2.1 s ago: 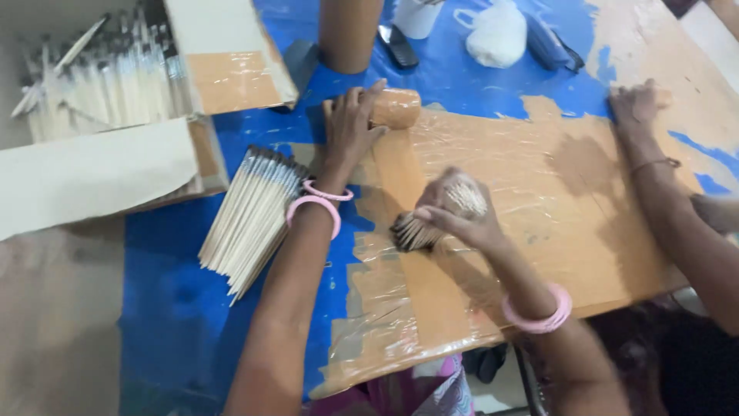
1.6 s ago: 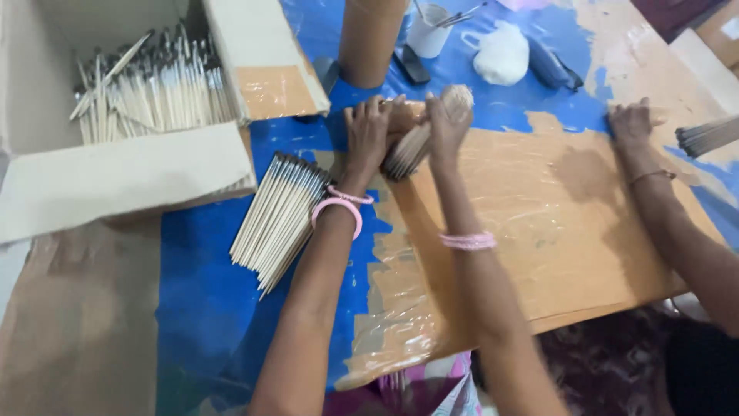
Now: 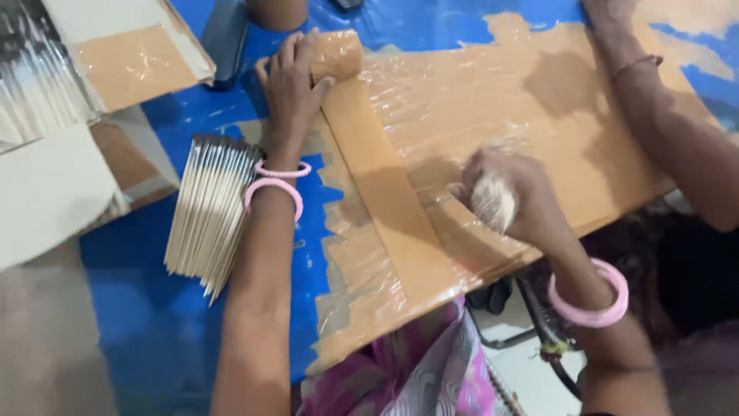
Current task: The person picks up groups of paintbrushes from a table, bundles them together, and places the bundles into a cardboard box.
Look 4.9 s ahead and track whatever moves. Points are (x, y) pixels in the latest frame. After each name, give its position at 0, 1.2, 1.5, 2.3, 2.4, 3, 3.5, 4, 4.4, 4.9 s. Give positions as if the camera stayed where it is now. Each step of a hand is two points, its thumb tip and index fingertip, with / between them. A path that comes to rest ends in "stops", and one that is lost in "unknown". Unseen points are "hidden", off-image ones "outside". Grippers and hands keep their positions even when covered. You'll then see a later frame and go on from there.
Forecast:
bundle of wooden paintbrushes: (487, 196) (365, 87) (444, 230) (358, 68) (372, 102) (350, 189) (346, 163) (334, 137) (580, 225) (552, 225)
left hand: (332, 84)/(315, 32) (334, 75)/(319, 17) (333, 74)/(324, 19) (326, 68)/(315, 14) (333, 73)/(322, 15) (336, 67)/(330, 10) (335, 69)/(327, 13) (332, 69)/(325, 15) (328, 68)/(316, 14) (328, 72)/(315, 16)
right hand: (490, 159)/(480, 162) (329, 34)/(339, 29) (435, 187)/(430, 177) (342, 19)/(353, 10) (362, 84)/(370, 69) (352, 200)/(346, 185) (334, 170)/(332, 154) (329, 148)/(330, 129) (525, 259)/(509, 233) (455, 233)/(457, 217)

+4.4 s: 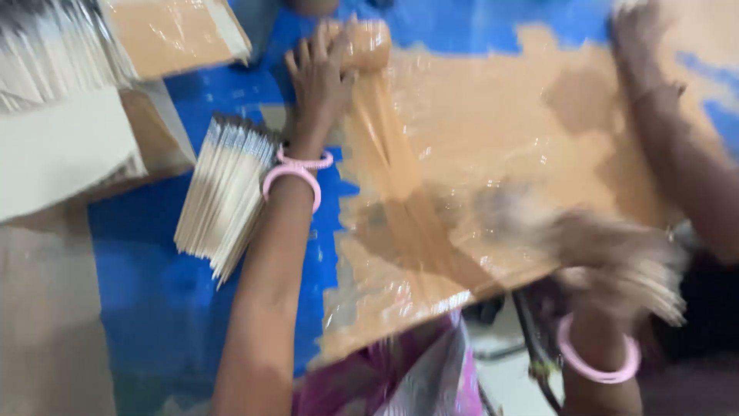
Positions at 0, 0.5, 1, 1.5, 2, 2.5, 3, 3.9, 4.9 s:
bundle of wooden paintbrushes: (583, 248) (557, 245) (413, 137) (473, 300) (419, 138) (457, 267) (498, 159) (505, 120) (505, 120)
left hand: (353, 67)/(350, 12) (352, 71)/(349, 14) (357, 68)/(356, 12) (355, 71)/(353, 15) (359, 72)/(357, 16) (356, 81)/(346, 51) (355, 82)/(356, 26) (353, 87)/(352, 39) (356, 76)/(355, 17)
right hand: (530, 276)/(516, 249) (466, 244)/(469, 228) (407, 91)/(421, 81) (475, 305)/(473, 296) (427, 102)/(435, 92) (441, 242)/(447, 225) (455, 161)/(469, 151) (436, 306)/(438, 292) (489, 215)/(464, 203)

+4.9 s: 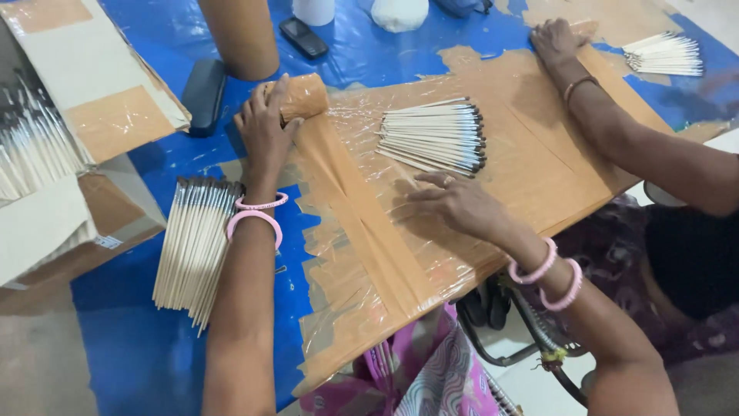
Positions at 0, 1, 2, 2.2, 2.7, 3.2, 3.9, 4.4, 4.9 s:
bundle of wooden paintbrushes: (195, 248) (195, 248) (207, 180) (207, 142) (385, 172) (378, 164) (461, 237) (393, 149) (418, 251)
left hand: (300, 124)/(283, 77) (323, 98)/(312, 76) (231, 195)/(208, 165) (259, 160)/(242, 143) (385, 180)/(390, 196) (323, 114)/(313, 66) (314, 107)/(298, 65) (309, 109)/(294, 66) (306, 112)/(293, 68)
right hand: (440, 217)/(415, 212) (391, 136)/(397, 101) (398, 148)/(391, 126) (393, 146)/(386, 132) (379, 186)/(368, 159) (360, 147)/(365, 134) (453, 222)/(455, 223) (379, 140)/(378, 138) (401, 226)/(401, 226)

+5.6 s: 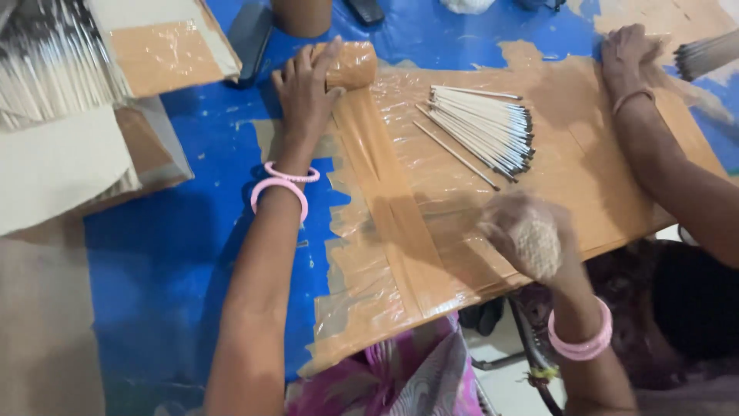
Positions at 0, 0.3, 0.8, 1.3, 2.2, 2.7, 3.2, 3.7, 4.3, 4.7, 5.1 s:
bundle of wooden paintbrushes: (522, 233) (534, 249) (400, 155) (459, 275) (391, 177) (398, 149) (484, 250) (498, 234) (370, 41) (516, 316) (406, 141)
left hand: (341, 87)/(337, 31) (342, 83)/(338, 27) (343, 82)/(338, 30) (347, 83)/(341, 30) (350, 79)/(349, 24) (351, 78)/(349, 22) (346, 75)/(342, 24) (344, 79)/(338, 23) (337, 68)/(335, 17) (342, 73)/(343, 18) (346, 73)/(348, 20)
right hand: (478, 243)/(495, 236) (465, 253)/(477, 237) (421, 127)/(434, 127) (463, 230)/(464, 223) (389, 205)/(385, 172) (394, 150)/(395, 144) (489, 228)/(493, 217) (510, 241)/(529, 231) (351, 7)/(362, 3) (489, 326)/(484, 312) (410, 122)/(414, 121)

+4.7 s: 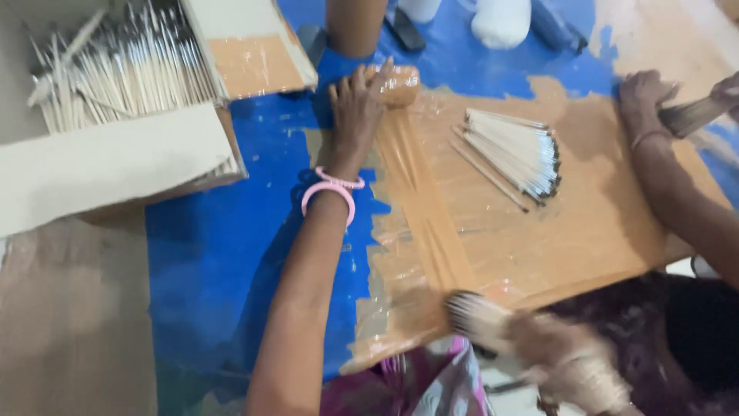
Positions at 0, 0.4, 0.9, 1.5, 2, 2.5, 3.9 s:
bundle of wooden paintbrushes: (537, 350) (438, 172) (478, 298) (419, 134) (520, 359) (485, 234) (484, 317)
right hand: (509, 357)/(506, 344) (443, 156)/(447, 155) (477, 264)/(474, 248) (412, 103)/(417, 106) (511, 359)/(509, 349) (487, 214)/(501, 206) (474, 285)/(474, 292)

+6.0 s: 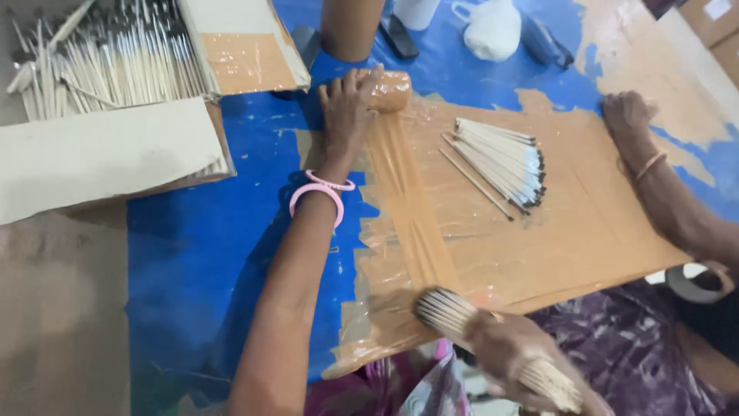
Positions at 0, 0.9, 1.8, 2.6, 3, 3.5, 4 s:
bundle of wooden paintbrushes: (499, 349) (442, 267) (499, 258) (478, 209) (415, 124) (495, 290) (411, 130)
right hand: (508, 359)/(509, 357) (439, 248)/(438, 250) (494, 259)/(502, 253) (469, 205)/(482, 192) (418, 95)/(430, 98) (502, 262)/(503, 260) (411, 99)/(419, 97)

